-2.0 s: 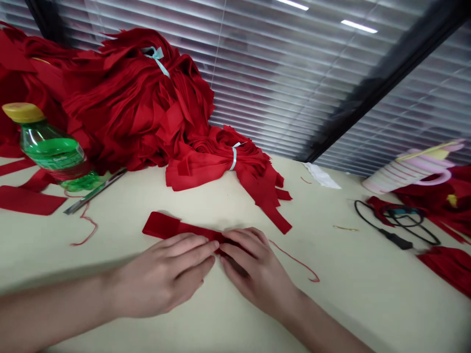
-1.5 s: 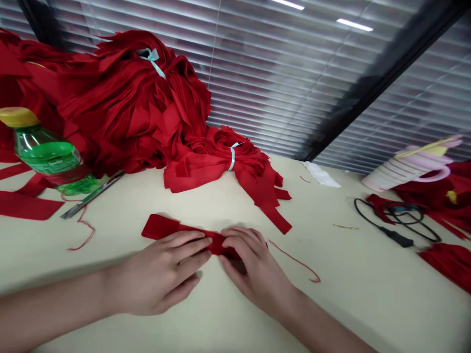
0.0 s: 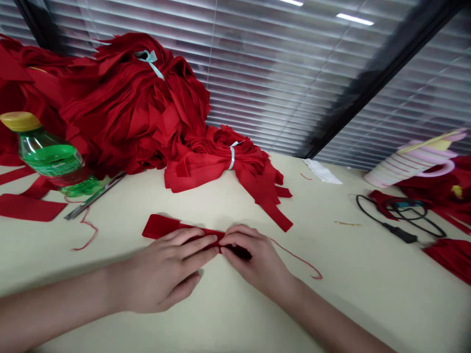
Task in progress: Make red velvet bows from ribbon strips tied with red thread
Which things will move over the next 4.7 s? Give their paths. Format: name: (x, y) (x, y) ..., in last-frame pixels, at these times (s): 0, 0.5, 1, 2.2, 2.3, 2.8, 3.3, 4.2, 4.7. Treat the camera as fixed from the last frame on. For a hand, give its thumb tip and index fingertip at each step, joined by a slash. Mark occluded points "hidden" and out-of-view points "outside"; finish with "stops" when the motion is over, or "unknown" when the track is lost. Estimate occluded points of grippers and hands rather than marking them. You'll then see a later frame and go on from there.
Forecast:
red velvet ribbon strip: (211, 236) (210, 239) (207, 239) (222, 239) (222, 238) (220, 239) (223, 240) stops
left hand: (198, 279)/(223, 251) (197, 278)/(222, 248) (171, 235)/(176, 233) (217, 249)/(219, 253) (216, 248)/(218, 254) (219, 254)/(219, 257) (225, 251)/(229, 252) (222, 249)/(222, 248) (222, 252)/(225, 246)
right hand: (226, 247)/(221, 248) (226, 247)/(215, 243) (226, 247)/(215, 244) (233, 250)/(230, 243) (233, 249)/(229, 242) (231, 246)/(226, 243) (232, 247)/(226, 243) (228, 248)/(224, 243) (231, 244)/(222, 241)

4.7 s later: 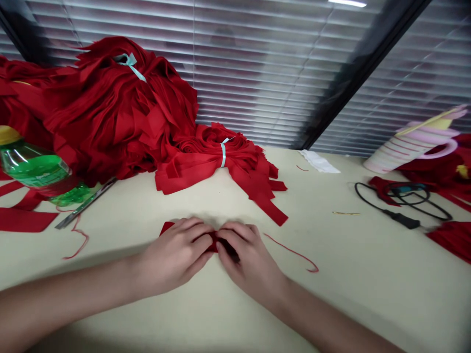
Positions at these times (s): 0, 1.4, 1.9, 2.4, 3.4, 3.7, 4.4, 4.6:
left hand: (213, 251)/(217, 245) (209, 248)/(212, 251) (209, 254)/(213, 258) (210, 242)/(209, 245) (208, 239)/(208, 247) (206, 238)/(206, 246) (205, 235)/(202, 244) (201, 238)/(194, 242)
right hand: (222, 242)/(213, 240) (230, 241)/(223, 245) (218, 238)/(213, 246) (217, 238)/(211, 247) (216, 241)/(212, 246) (216, 240)/(213, 246) (217, 238)/(215, 244) (217, 238)/(216, 244)

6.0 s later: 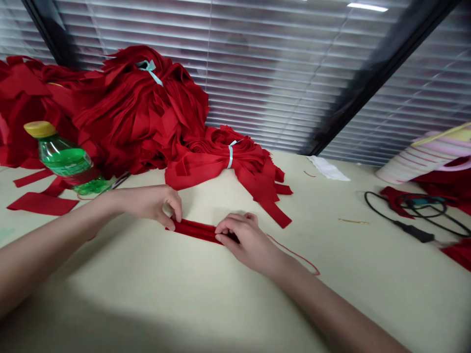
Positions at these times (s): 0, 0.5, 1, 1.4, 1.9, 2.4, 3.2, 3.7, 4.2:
red velvet ribbon strip: (213, 233) (214, 233) (214, 234) (214, 234) (214, 233) (214, 233) (216, 238) (220, 238) (224, 236)
left hand: (176, 229)/(182, 228) (172, 222)/(174, 225) (171, 222)/(171, 226) (171, 219)/(173, 226) (170, 220)/(171, 227) (198, 218)/(201, 227) (215, 232)/(215, 241) (219, 234)/(215, 240) (215, 234)/(215, 239)
right hand: (220, 235)/(220, 239) (221, 234)/(221, 239) (221, 235)/(221, 240) (221, 236)/(221, 240) (222, 235)/(221, 239) (221, 235)/(221, 239) (221, 235)/(219, 239) (223, 236)/(224, 241) (242, 237)/(241, 243)

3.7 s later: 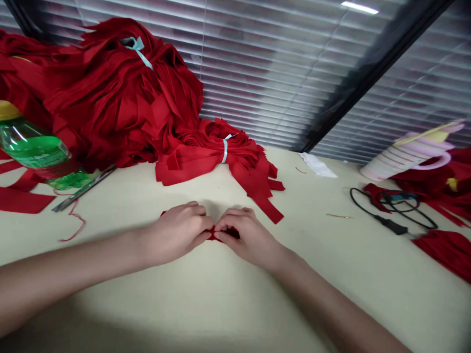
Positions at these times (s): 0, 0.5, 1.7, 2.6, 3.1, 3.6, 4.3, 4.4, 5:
left hand: (212, 231)/(208, 237) (208, 231)/(207, 236) (208, 229)/(208, 237) (207, 229)/(205, 235) (206, 231)/(201, 236) (206, 231)/(204, 236) (197, 232)/(202, 234) (199, 231)/(201, 235) (205, 229)/(203, 238)
right hand: (216, 233)/(217, 238) (235, 234)/(234, 240) (209, 238)/(206, 244) (220, 232)/(215, 237) (221, 232)/(215, 236) (221, 231)/(215, 236) (218, 232)/(213, 228) (217, 234)/(211, 233) (217, 231)/(210, 237)

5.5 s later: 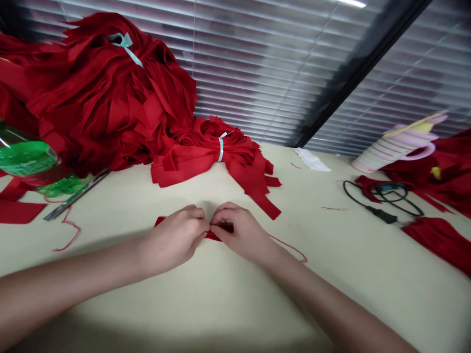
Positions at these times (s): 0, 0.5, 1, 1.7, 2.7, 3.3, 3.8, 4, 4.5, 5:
red thread: (288, 245) (288, 245) (288, 245) (288, 245) (288, 245) (288, 245) (288, 245) (273, 236) (222, 215) (217, 224)
left hand: (203, 230)/(203, 242) (200, 230)/(202, 239) (200, 228)/(205, 228) (205, 230)/(198, 228) (204, 226)/(204, 229) (205, 228)/(202, 238) (203, 229)/(201, 239) (206, 230)/(202, 238) (207, 230)/(205, 238) (206, 229)/(209, 233)
right hand: (217, 225)/(213, 232) (216, 227)/(213, 234) (213, 238)/(207, 238) (217, 234)/(209, 238) (215, 230)/(222, 232) (216, 233)/(219, 235) (288, 234)/(285, 227) (277, 237)/(275, 241) (227, 214)/(228, 221) (214, 224)/(209, 232)

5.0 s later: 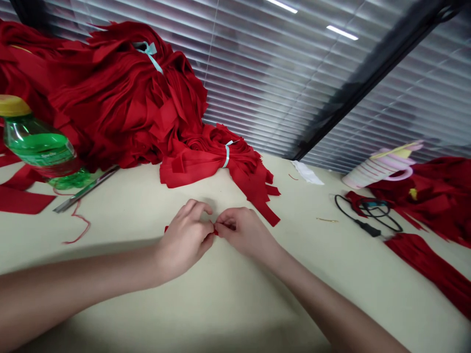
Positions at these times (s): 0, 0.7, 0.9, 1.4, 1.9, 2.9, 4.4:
red velvet ribbon strip: (214, 230) (213, 229) (214, 225) (217, 223) (217, 219) (229, 263) (226, 246)
red thread: (226, 226) (217, 238) (219, 238) (222, 239) (226, 231) hidden hidden
left hand: (213, 231)/(215, 235) (211, 228)/(210, 236) (213, 226)/(212, 232) (216, 225)/(217, 230) (215, 220)/(214, 223) (228, 266)/(225, 269) (224, 247)/(225, 259)
right hand: (220, 227)/(216, 234) (219, 240)/(218, 239) (219, 240)/(220, 247) (223, 243)/(223, 249) (227, 239)/(230, 248) (233, 257)/(233, 257) (246, 268)/(230, 264)

